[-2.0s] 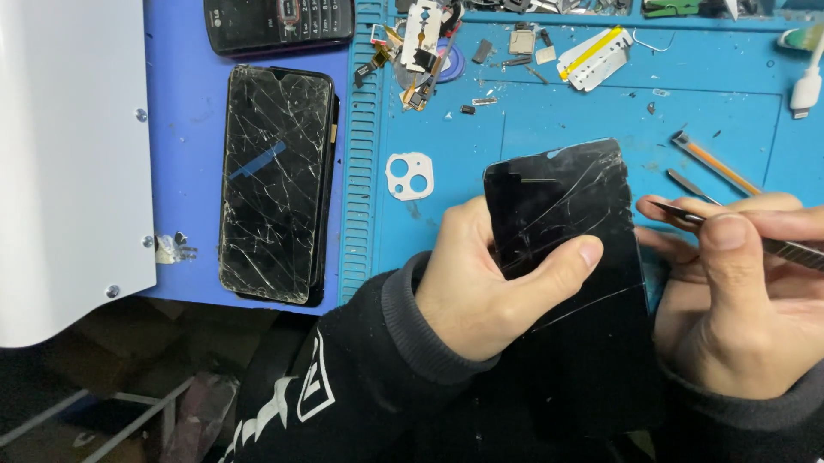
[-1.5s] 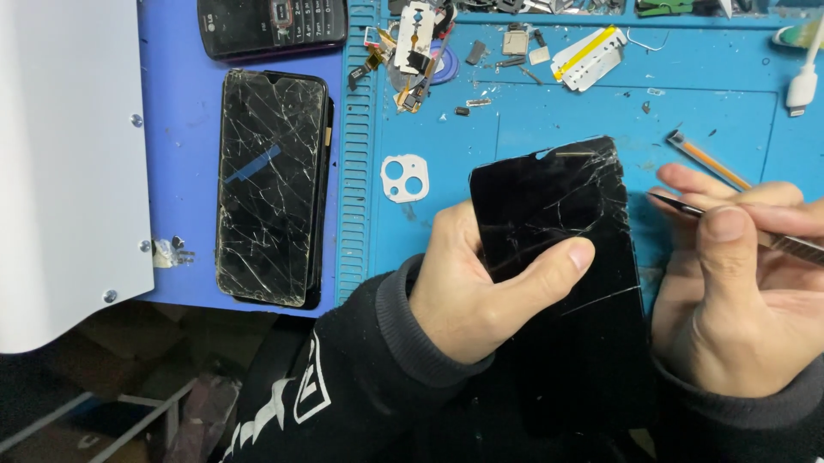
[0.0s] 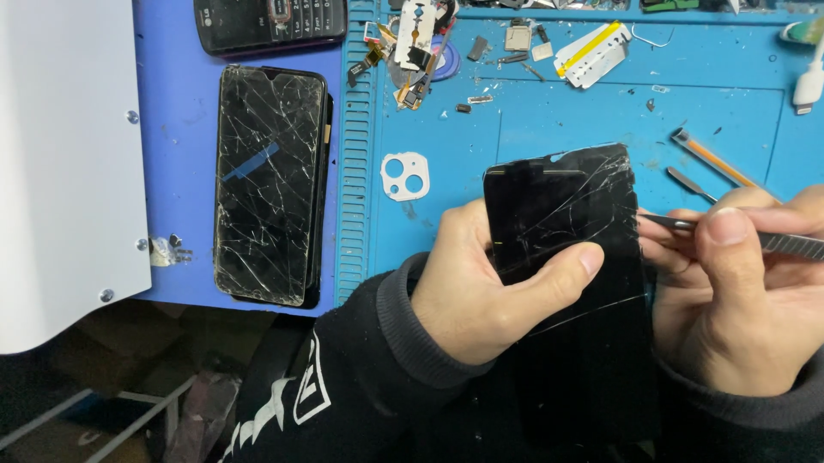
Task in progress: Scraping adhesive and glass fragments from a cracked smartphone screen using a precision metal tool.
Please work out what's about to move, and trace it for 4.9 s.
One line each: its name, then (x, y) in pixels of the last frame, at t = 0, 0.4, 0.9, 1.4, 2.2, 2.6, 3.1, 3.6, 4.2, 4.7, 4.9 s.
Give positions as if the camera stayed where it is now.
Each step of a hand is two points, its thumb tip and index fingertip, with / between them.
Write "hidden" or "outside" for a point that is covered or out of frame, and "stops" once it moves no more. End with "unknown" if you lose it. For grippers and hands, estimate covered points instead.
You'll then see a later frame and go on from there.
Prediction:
cracked black screen panel: (575, 293) (577, 295) (576, 298) (569, 307) (567, 305) (570, 298) (567, 305) (569, 306) (571, 308) (566, 318) (566, 318)
left hand: (591, 261)/(602, 235) (590, 263)/(600, 236) (592, 267)/(599, 229) (590, 268)/(597, 216) (589, 267)/(591, 208) (599, 265)/(591, 212) (602, 267)/(594, 228) (605, 269)/(598, 225) (608, 273)/(602, 236) (602, 267)/(613, 229) (601, 268)/(617, 227)
right hand: (720, 222)/(745, 238) (722, 221)/(749, 240) (730, 228)/(749, 243) (729, 214)/(758, 221) (730, 222)/(745, 230) (722, 223)/(742, 226) (721, 224)/(749, 231) (730, 215)/(746, 231) (730, 222)/(759, 229) stops

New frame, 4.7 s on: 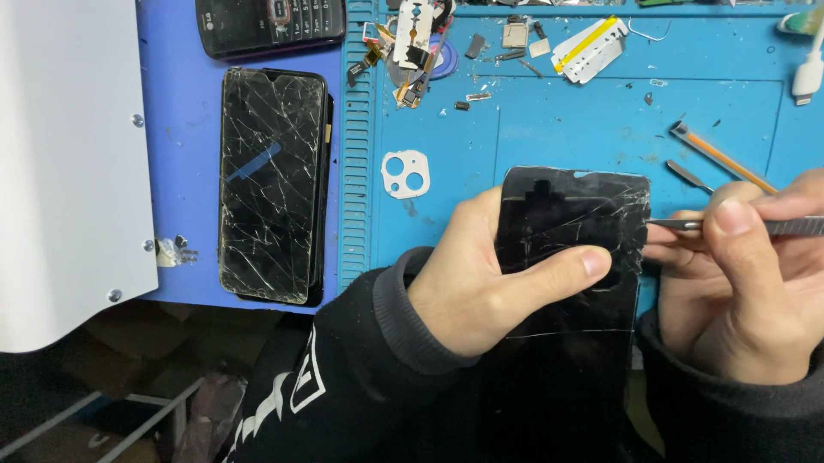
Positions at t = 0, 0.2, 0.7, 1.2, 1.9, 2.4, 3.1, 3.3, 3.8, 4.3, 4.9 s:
cracked black screen panel: (563, 313) (563, 313) (562, 314) (553, 310) (555, 317) (559, 314) (553, 280) (548, 274) (549, 298) (556, 302) (556, 299)
metal scalpel: (771, 226) (772, 225) (769, 228) (761, 224) (760, 223) (766, 223) (771, 248) (713, 325) (766, 288) (763, 214) (754, 212)
left hand: (597, 262)/(608, 225) (595, 263)/(612, 222) (596, 272)/(600, 229) (595, 270)/(599, 228) (594, 280)/(602, 236) (596, 269)/(605, 234) (563, 228)/(573, 191) (556, 226)/(569, 194) (570, 244)/(578, 199) (587, 259)/(591, 217) (588, 255)/(591, 217)
right hand: (727, 216)/(755, 223) (728, 219)/(754, 223) (726, 219)/(754, 226) (714, 211)/(753, 203) (714, 219)/(743, 226) (729, 215)/(754, 221) (711, 241)/(728, 251) (670, 293)/(657, 251) (703, 268)/(703, 267) (745, 199)/(763, 190) (734, 196)/(735, 204)

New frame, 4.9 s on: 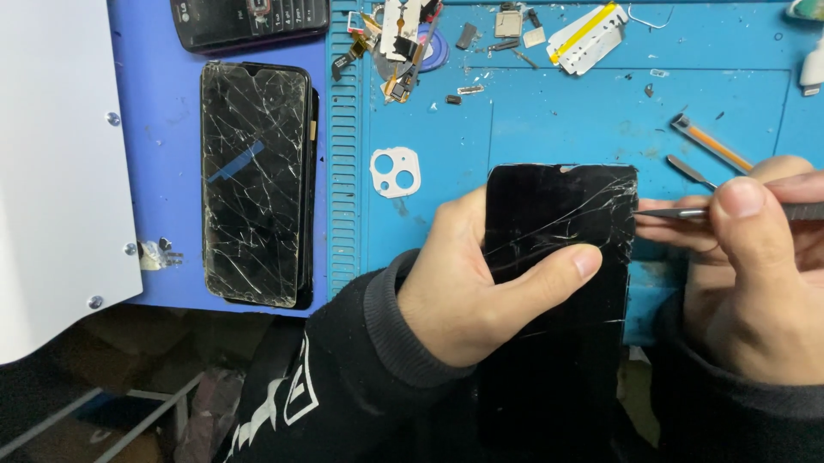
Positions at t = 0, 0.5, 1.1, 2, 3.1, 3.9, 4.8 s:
metal scalpel: (765, 212) (762, 203) (765, 205) (781, 237) (781, 214) (770, 185) (774, 221)
left hand: (588, 262)/(592, 220) (592, 273)/(593, 223) (592, 280)/(598, 237) (594, 260)/(595, 218) (592, 266)/(598, 228) (598, 281)/(603, 237) (587, 258)/(594, 217)
right hand: (744, 195)/(744, 203) (727, 190)/(754, 179) (719, 205)/(754, 202) (751, 235)/(757, 238) (763, 202)/(753, 209) (730, 198)/(740, 203) (746, 217)/(749, 210)

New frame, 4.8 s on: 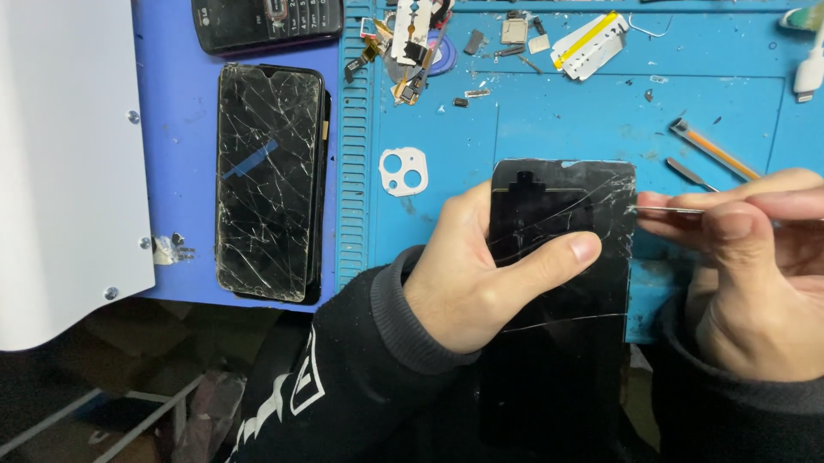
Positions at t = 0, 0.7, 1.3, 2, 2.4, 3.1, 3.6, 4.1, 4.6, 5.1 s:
metal scalpel: (762, 217) (739, 269) (718, 335) (794, 229) (778, 211) (773, 206) (772, 202) stops
left hand: (586, 249)/(593, 212) (572, 234)/(579, 194) (575, 237)/(575, 195) (586, 253)/(588, 211) (588, 253)/(586, 206) (593, 258)/(596, 211) (594, 261)/(602, 210) (595, 261)/(585, 196) (596, 260)/(575, 217) (599, 257)/(576, 217)
right hand: (736, 213)/(740, 208) (656, 233)/(699, 238) (644, 252)/(662, 246) (767, 211)/(746, 208) (727, 193)/(753, 209) (724, 191)/(758, 194) (724, 191)/(751, 210) stops

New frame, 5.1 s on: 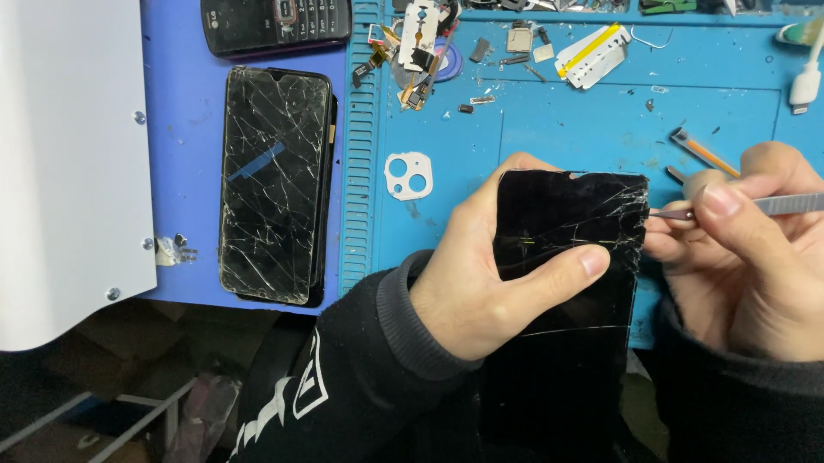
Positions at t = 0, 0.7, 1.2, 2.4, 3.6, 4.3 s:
left hand: (599, 259)/(577, 220) (596, 261)/(575, 223) (598, 261)/(577, 218) (596, 264)/(570, 235) (583, 245)/(574, 180) (586, 245)/(578, 191)
right hand: (715, 195)/(746, 221) (716, 189)/(743, 218) (713, 197)/(745, 224) (707, 190)/(741, 238) (700, 189)/(727, 218) (704, 184)/(729, 213)

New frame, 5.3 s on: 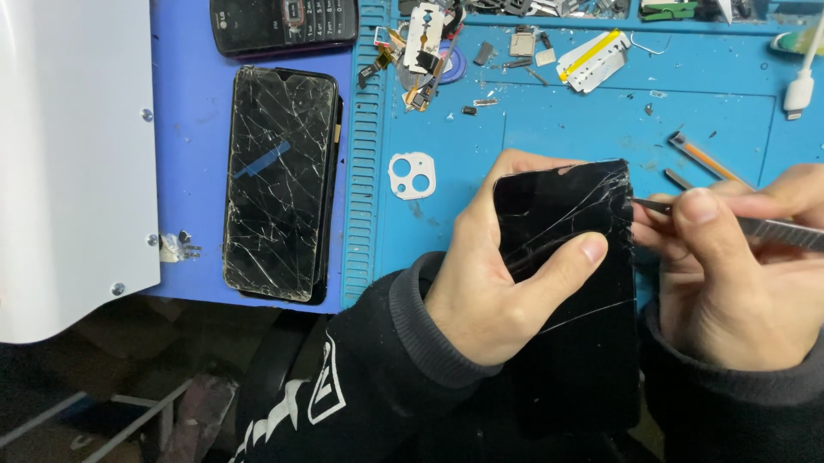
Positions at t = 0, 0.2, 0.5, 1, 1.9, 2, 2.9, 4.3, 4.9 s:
metal scalpel: (749, 226) (742, 242) (753, 239) (754, 222) (759, 213) (759, 213) (759, 220) (758, 234) (753, 220)
left hand: (597, 244)/(578, 195) (595, 244)/(574, 195) (589, 241)/(573, 189) (596, 248)/(580, 195) (600, 252)/(580, 206) (600, 252)/(577, 205) (608, 260)/(573, 235) (609, 254)/(589, 221) (590, 254)/(586, 227)
right hand: (702, 188)/(738, 206) (689, 216)/(724, 231) (705, 203)/(741, 211) (708, 193)/(742, 210) (707, 190)/(729, 216) (707, 189)/(725, 220) (709, 189)/(734, 227) (705, 193)/(739, 214) (687, 199)/(720, 222)

